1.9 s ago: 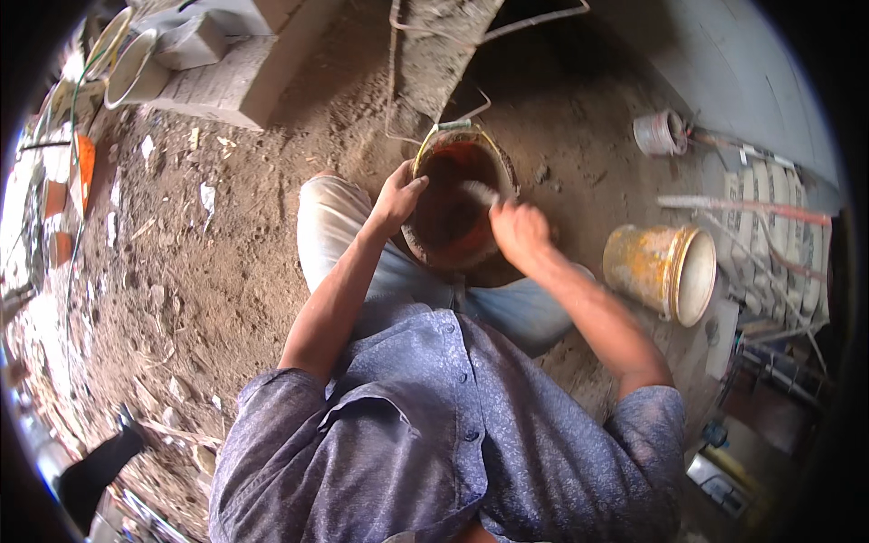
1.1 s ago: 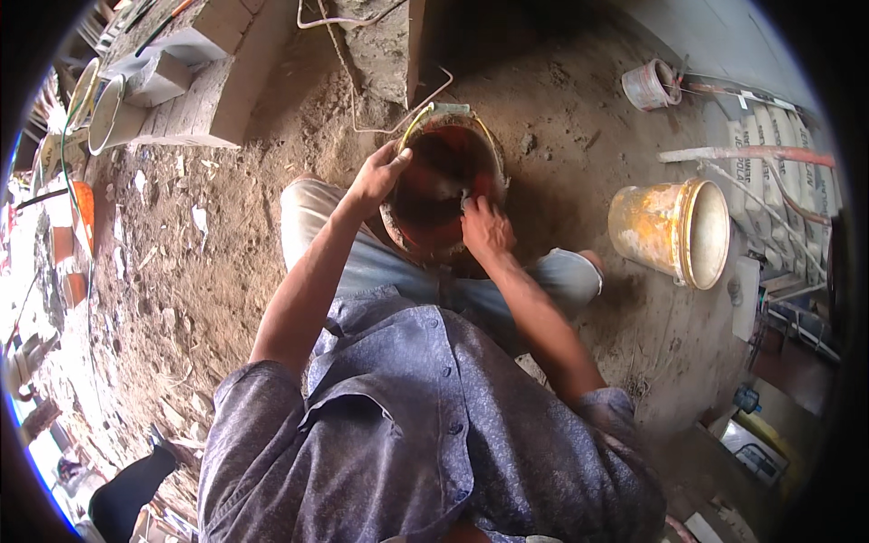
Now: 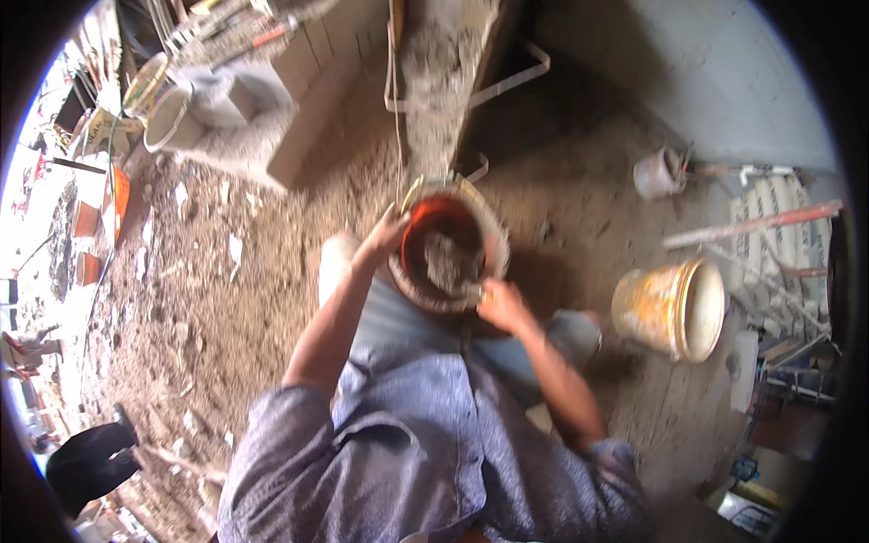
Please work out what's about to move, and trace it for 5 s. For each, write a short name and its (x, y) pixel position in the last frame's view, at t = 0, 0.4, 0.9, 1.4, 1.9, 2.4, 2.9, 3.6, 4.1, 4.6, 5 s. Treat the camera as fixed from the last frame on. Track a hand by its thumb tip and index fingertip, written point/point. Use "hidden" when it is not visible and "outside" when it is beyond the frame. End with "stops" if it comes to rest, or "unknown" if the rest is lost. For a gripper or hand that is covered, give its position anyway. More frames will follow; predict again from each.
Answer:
orange mortar bucket with yellow handle: (445, 244) (442, 244) (442, 244) (442, 244) (454, 250) (476, 267) (488, 268) (486, 267) (452, 247) stops
trowel with wooden handle: (464, 282) (536, 252) (577, 124) (715, 19) (606, 153) (518, 245) (471, 291) (467, 295) (473, 281) (538, 242) (554, 207)
bent rebar clamp: (472, 99) (472, 99) (472, 99) (472, 99) (472, 99) (472, 99) (472, 99) (472, 99) (472, 99) (472, 99) (447, 30)
left hand: (407, 209)/(404, 206) (397, 113)/(387, 94) (285, 248)/(277, 236) (249, 267)/(242, 259) (441, 236)/(447, 218) (463, 239)/(463, 223) (465, 235)/(466, 231) (469, 240)/(470, 227) (414, 217)/(417, 213) (389, 115)/(408, 105) (408, 22)/(423, 22)
right hand: (480, 305)/(485, 294) (568, 272)/(570, 248) (636, 113)/(614, 92) (756, 45)/(741, 41) (505, 262)/(507, 250) (515, 280)/(518, 278) (479, 301)/(483, 297) (474, 299)/(480, 299) (488, 304)/(494, 295) (570, 273)/(577, 249) (595, 236)/(601, 196)

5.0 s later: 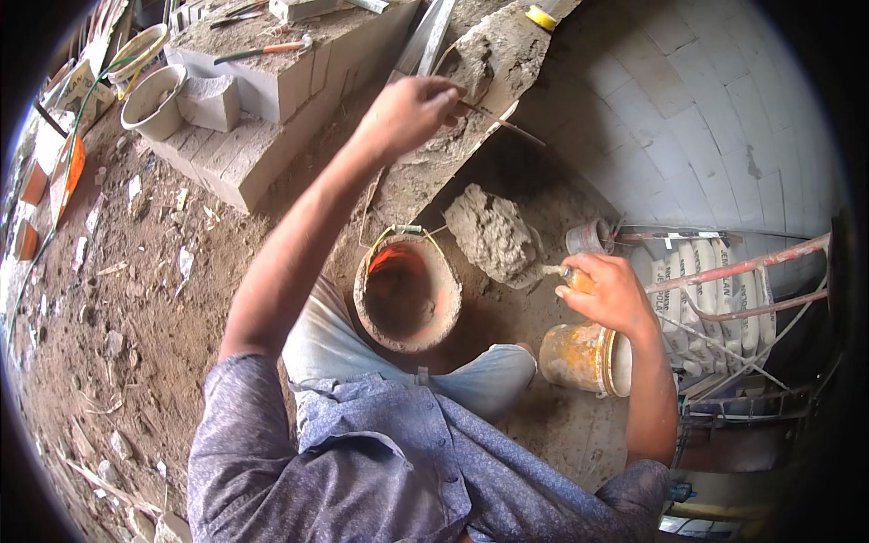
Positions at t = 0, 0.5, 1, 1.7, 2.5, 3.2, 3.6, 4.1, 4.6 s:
orange mortar bucket with yellow handle: (407, 292) (407, 292) (407, 292) (407, 292) (407, 292) (436, 310) (447, 314) (431, 305) (440, 318)
trowel with wooden handle: (532, 270) (499, 197) (481, 203) (488, 185) (500, 247) (463, 307) (413, 328) (440, 311) (453, 310)
bent rebar clamp: (482, 111) (472, 108) (471, 106) (501, 126) (475, 185) stops
left hand: (457, 95)/(459, 94) (467, 95)/(458, 106) (466, 90)/(456, 98) (450, 107)/(448, 94) (366, 219)/(359, 191) (417, 291)/(421, 271) (426, 292)/(426, 284) (406, 279)/(411, 269) (425, 298)/(424, 277)
right hand: (563, 294)/(569, 264) (531, 215)/(527, 207) (499, 222)/(501, 217) (496, 210)/(504, 207) (526, 273)/(511, 252) (467, 326)/(469, 323) (415, 346)/(416, 342) (451, 340)/(453, 325) (457, 333)/(456, 331)

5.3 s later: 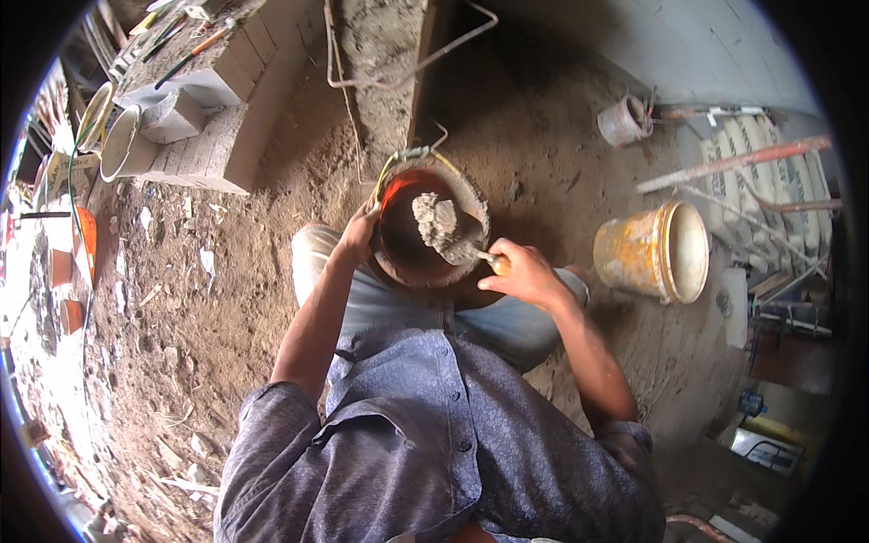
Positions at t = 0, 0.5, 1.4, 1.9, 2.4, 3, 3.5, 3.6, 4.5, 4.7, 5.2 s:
orange mortar bucket with yellow handle: (429, 221) (423, 223) (420, 222) (456, 234) (460, 231) (391, 227) (411, 237) (416, 238) (414, 235) (378, 245) (285, 281)
trowel with wooden handle: (468, 250) (493, 123) (481, 212) (472, 245) (442, 265) (438, 213) (418, 173) (410, 184) (454, 226) (461, 217) (393, 226)
left hand: (381, 206)/(387, 200) (379, 210)/(384, 208) (397, 208)/(393, 191) (436, 222)/(440, 194) (429, 206)/(427, 193) (368, 238)/(364, 223) (372, 245)/(362, 224) (376, 247)/(365, 225) (378, 244)/(372, 224) (339, 257)/(334, 238) (239, 309)/(237, 295)
right hand: (486, 279)/(495, 256) (560, 110)/(528, 82) (507, 222)/(511, 214) (485, 255)/(482, 247) (454, 279)/(458, 274) (454, 225)/(452, 211) (441, 179)/(444, 167) (436, 186)/(437, 174) (483, 230)/(483, 214) (502, 224)/(497, 205) (402, 236)/(407, 238)

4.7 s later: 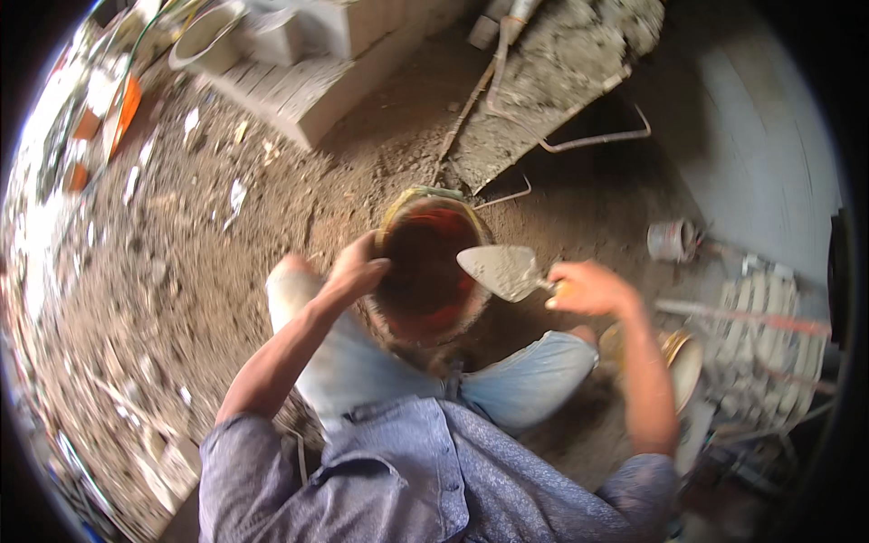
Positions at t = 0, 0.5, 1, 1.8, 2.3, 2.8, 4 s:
orange mortar bucket with yellow handle: (428, 269) (309, 257) (295, 256) (299, 244) (298, 244) (299, 245) (381, 240)
trowel with wooden handle: (519, 280) (437, 249) (447, 219) (475, 266) (484, 251) (492, 231) (426, 215)
left hand: (383, 262)/(384, 239) (253, 263)/(256, 247) (241, 258)/(240, 254) (247, 251)/(248, 244) (245, 248)/(246, 245) (245, 249)/(247, 245) (356, 200)/(353, 191)
right hand: (553, 303)/(554, 282) (442, 264)/(445, 267) (447, 230)/(449, 231) (488, 282)/(487, 272) (494, 261)/(497, 263) (493, 243)/(499, 242) (471, 225)/(467, 213)

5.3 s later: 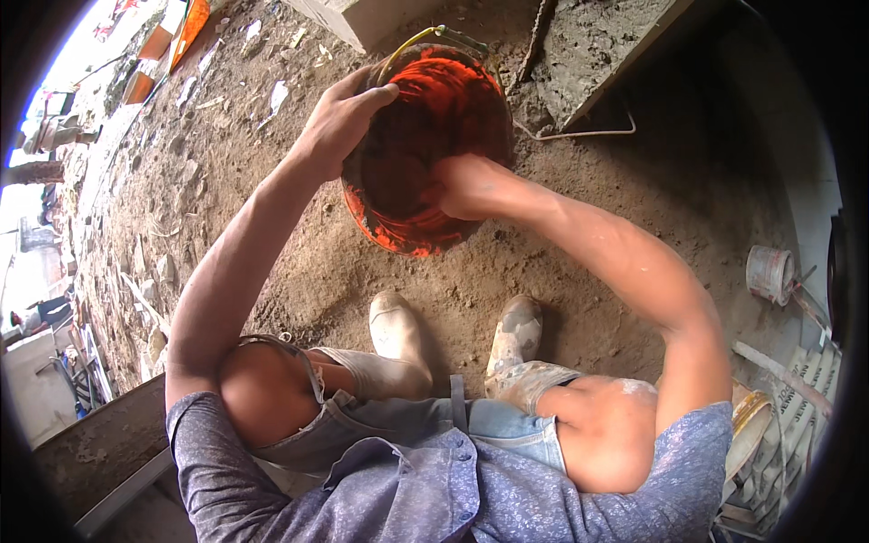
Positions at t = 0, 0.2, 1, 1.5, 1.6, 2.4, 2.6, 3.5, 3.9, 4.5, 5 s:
orange mortar bucket with yellow handle: (426, 147) (405, 134) (330, 147) (383, 134) (391, 135) (389, 139) (398, 135) (370, 130) (373, 129) (386, 132) (387, 132)
trowel with wooden handle: (424, 182) (440, 169) (603, 83) (427, 125) (410, 158) (443, 151) (414, 168) (578, 128) (599, 96) (583, 56) (586, 62)
left hand: (395, 89)/(398, 79) (352, 81)/(356, 71) (255, 131)/(263, 115) (352, 70)/(349, 67) (359, 73)/(359, 70) (360, 73)/(361, 76) (360, 71)/(362, 73) (316, 78)/(321, 78) (321, 74)/(326, 69) (346, 70)/(349, 68) (344, 74)/(347, 72)
right hand: (434, 196)/(441, 192) (477, 200)/(483, 178) (622, 92)/(615, 100) (450, 139)/(451, 132) (426, 171)/(429, 165) (472, 164)/(473, 165) (430, 190)/(440, 181) (620, 127)/(622, 136) (621, 104)/(623, 113) (597, 75)/(614, 69) (604, 110)/(622, 93)

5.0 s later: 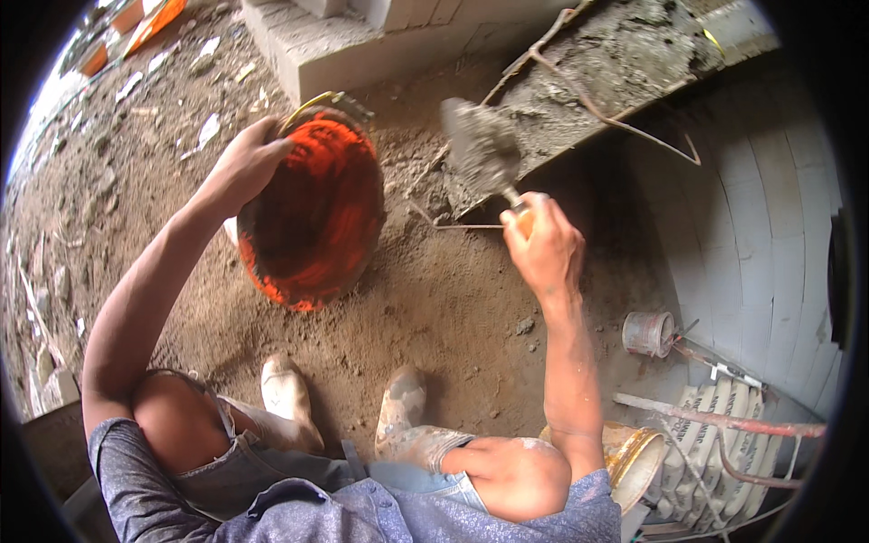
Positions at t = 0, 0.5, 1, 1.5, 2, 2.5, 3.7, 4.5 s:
orange mortar bucket with yellow handle: (310, 208) (295, 200) (303, 206) (298, 204) (292, 202) (319, 213) (231, 202) (219, 205)
trowel with wooden handle: (500, 174) (518, 160) (479, 147) (496, 140) (469, 167) (336, 245) (479, 251) (464, 207)
left hand: (289, 141)/(289, 138) (253, 142)/(255, 143) (280, 141)/(281, 138) (267, 142)/(270, 139) (258, 135)/(267, 130) (306, 147)/(306, 146) (169, 187)/(175, 191) (160, 184)/(167, 188)
right hand: (506, 216)/(524, 202) (519, 174)/(514, 173) (490, 160)/(503, 163) (515, 186)/(530, 166) (499, 181)/(497, 175) (345, 261)/(345, 261) (501, 259)/(496, 255) (487, 231)/(490, 222)

